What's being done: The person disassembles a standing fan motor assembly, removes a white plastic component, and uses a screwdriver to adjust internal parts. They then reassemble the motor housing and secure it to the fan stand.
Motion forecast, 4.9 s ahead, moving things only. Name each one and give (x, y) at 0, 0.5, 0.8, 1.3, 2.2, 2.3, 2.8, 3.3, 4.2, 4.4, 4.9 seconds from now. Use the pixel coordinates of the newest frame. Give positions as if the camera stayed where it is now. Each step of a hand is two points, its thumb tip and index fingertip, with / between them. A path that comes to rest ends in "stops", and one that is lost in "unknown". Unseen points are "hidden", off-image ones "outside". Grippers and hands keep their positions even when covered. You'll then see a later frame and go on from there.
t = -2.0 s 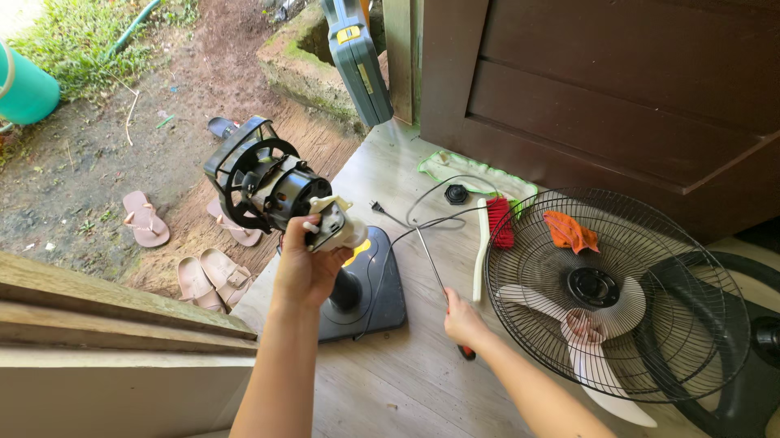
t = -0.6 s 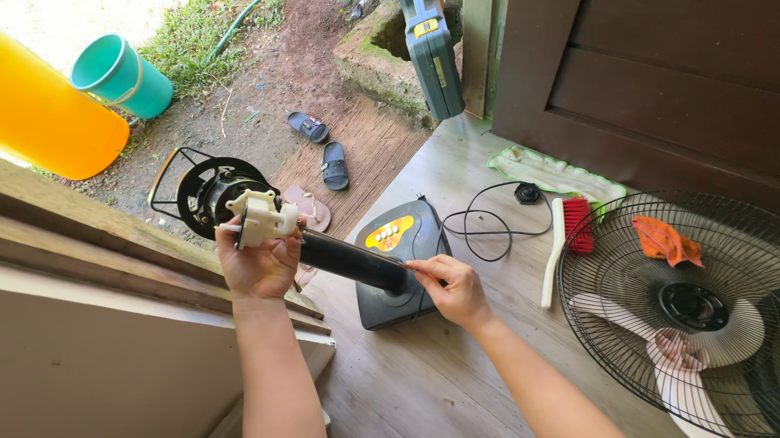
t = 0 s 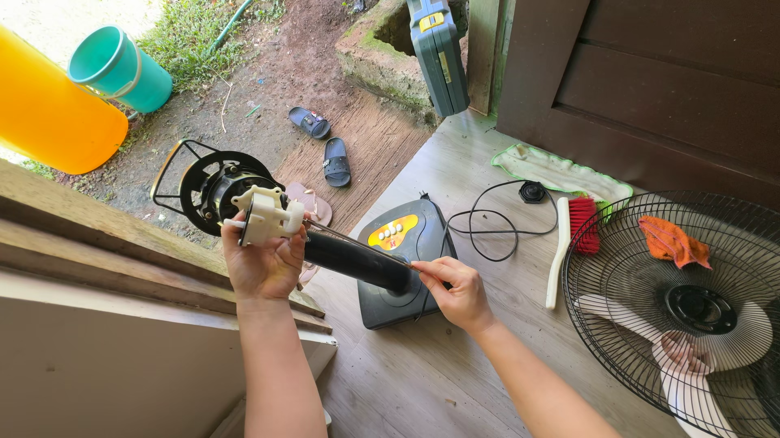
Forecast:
long screwdriver with red and black handle: (406, 264) (405, 263) (401, 271) (395, 275) (396, 279) (396, 276) (394, 279) (387, 287) (385, 269) stops
left hand: (237, 214)/(277, 194) (236, 216)/(273, 198) (237, 219)/(276, 199) (235, 221)/(273, 198) (234, 206)/(284, 194) (236, 205)/(287, 195) stops
right hand: (422, 274)/(415, 264) (420, 272)/(416, 260) (417, 283)/(408, 274) (414, 285)/(404, 287) (397, 287)/(401, 284) (398, 282)/(398, 282) (390, 279)/(389, 274) (378, 279)/(380, 290) (369, 257)/(373, 268) (364, 257)/(361, 251) (355, 252)/(363, 251)

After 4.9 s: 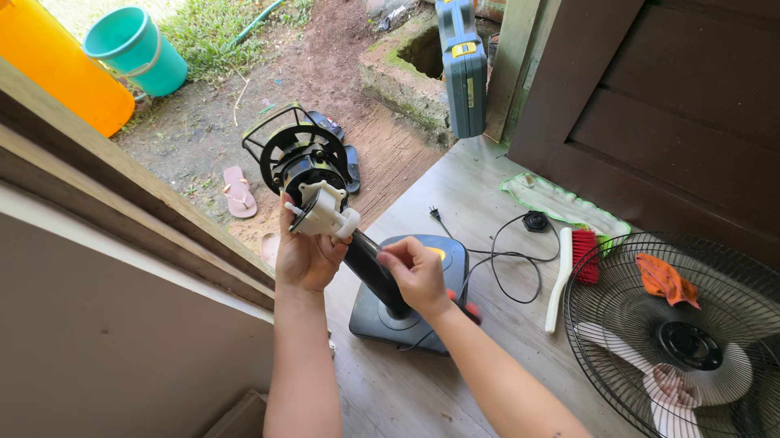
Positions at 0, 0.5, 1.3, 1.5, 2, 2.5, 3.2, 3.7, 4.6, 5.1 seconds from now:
black standing fan with exposed motor: (361, 257) (360, 256) (359, 261) (361, 263) (365, 261) (367, 263) (415, 267) (430, 268) (413, 290) (376, 292)
long screwdriver with red and black handle: (413, 274) (407, 274) (404, 279) (404, 289) (417, 283) (447, 273) (485, 273) (485, 273) (475, 278) (442, 303)
left hand: (279, 198)/(332, 195) (281, 195)/(332, 193) (285, 197)/(336, 196) (281, 197)/(329, 193) (292, 194)/(343, 193) (317, 195)/(352, 201) (389, 224)/(388, 219) (416, 221)/(402, 224) (364, 245)/(356, 231) (332, 256)/(319, 239)
right hand: (383, 257)/(390, 257) (376, 253)/(379, 251) (370, 240)/(372, 256) (368, 244)/(366, 250) (375, 237)/(375, 251) (398, 244)/(393, 232) (428, 246)/(424, 238) (431, 239)/(424, 237) (415, 267)/(411, 255) (382, 280)/(377, 270)

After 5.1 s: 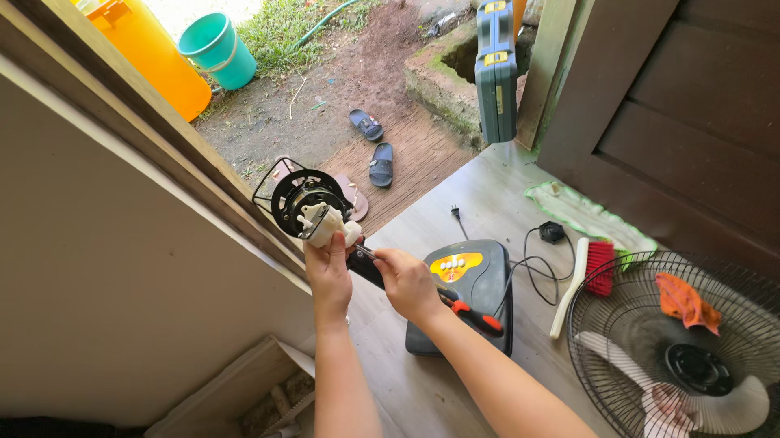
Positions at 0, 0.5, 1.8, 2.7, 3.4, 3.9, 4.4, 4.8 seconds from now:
black standing fan with exposed motor: (370, 270) (375, 298) (422, 317) (429, 317) (440, 314) stops
long screwdriver with red and black handle: (427, 287) (418, 290) (439, 280) (442, 282) (421, 300) (421, 304) (418, 308) (420, 315)
left hand: (336, 234)/(329, 220) (323, 234)/(326, 230) (356, 244)/(362, 239) (354, 263)/(367, 261) (360, 263)/(371, 262) (357, 259)/(364, 254) (358, 260)/(364, 256) (362, 262)/(368, 259)
right hand: (377, 260)/(374, 252) (373, 267)/(370, 258) (411, 268)/(411, 263) (427, 281)/(426, 276) (411, 297)/(412, 295) (411, 298)/(413, 297) (407, 302)/(411, 301) (409, 300)/(407, 311)

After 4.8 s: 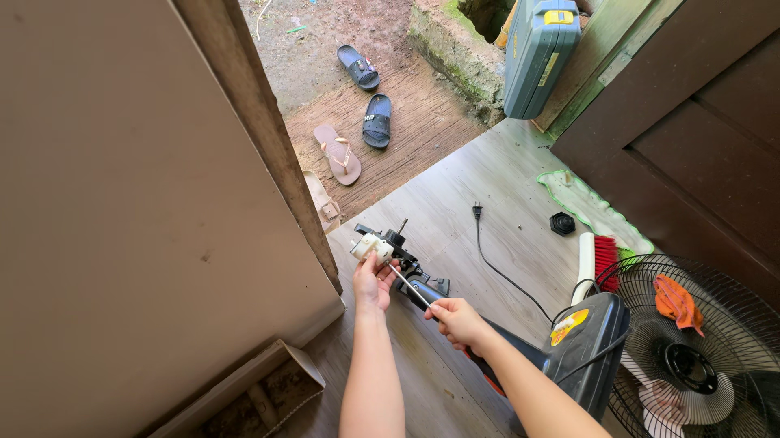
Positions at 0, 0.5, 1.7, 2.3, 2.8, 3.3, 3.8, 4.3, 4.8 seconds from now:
long screwdriver with red and black handle: (444, 324) (457, 317) (469, 317) (472, 310) stops
left hand: (372, 252)/(376, 248) (392, 261)/(373, 244) (365, 255)/(374, 252) stops
right hand: (432, 306)/(428, 317) (440, 310)/(436, 297) (501, 343)/(495, 321) (502, 338)/(496, 317) (501, 340)/(496, 319) (503, 339)/(498, 318) (502, 332)/(497, 313) (505, 328)/(498, 312) (503, 325)/(496, 310)

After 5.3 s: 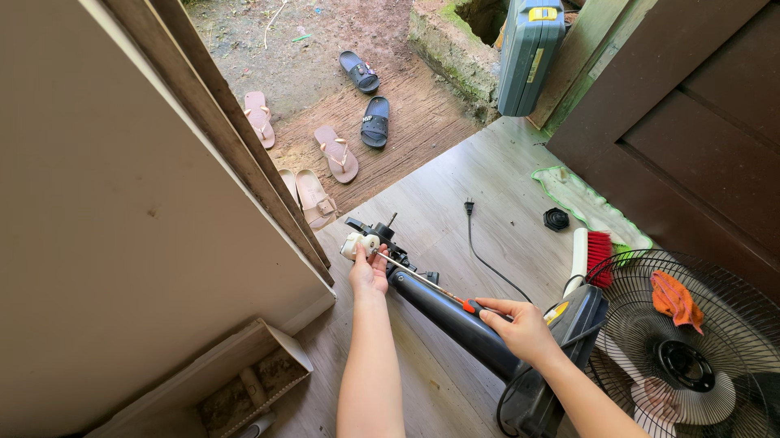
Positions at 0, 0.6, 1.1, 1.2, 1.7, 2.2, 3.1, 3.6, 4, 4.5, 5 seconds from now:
long screwdriver with red and black handle: (455, 298) (449, 298) (453, 296) (454, 289) (449, 302) (446, 304) (444, 307) (443, 310) (443, 311) (447, 303) (442, 304)
right hand: (483, 315)/(478, 302) (477, 319)/(473, 303) (482, 319)/(470, 299) (487, 320)/(477, 293) (478, 330)/(477, 308) (476, 327)/(480, 312) (475, 330)/(482, 317) (474, 331)/(478, 316) (467, 334)/(470, 319) (472, 327)/(470, 306) (467, 331)/(466, 309)

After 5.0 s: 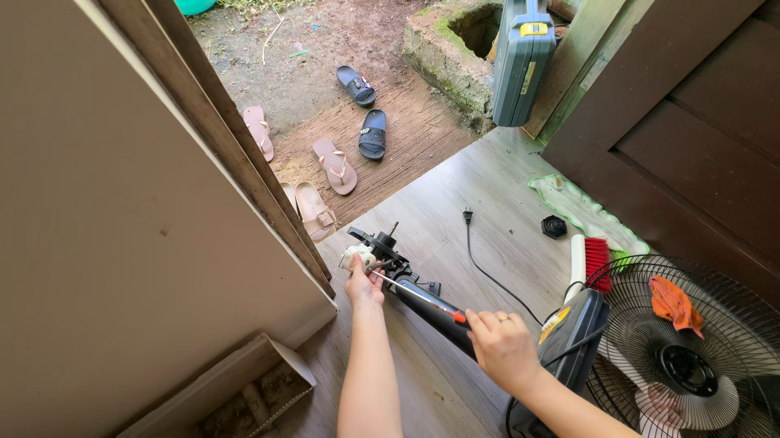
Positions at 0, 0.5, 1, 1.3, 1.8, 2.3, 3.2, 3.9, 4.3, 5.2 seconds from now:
right hand: (471, 336)/(469, 314) (469, 335)/(474, 317) (468, 331)/(475, 321) (462, 343)/(467, 337) (459, 336)/(461, 347) (461, 331)/(469, 338) (476, 333)/(476, 319) (471, 329)/(478, 319) (467, 339)/(476, 323) (470, 332)/(476, 316)

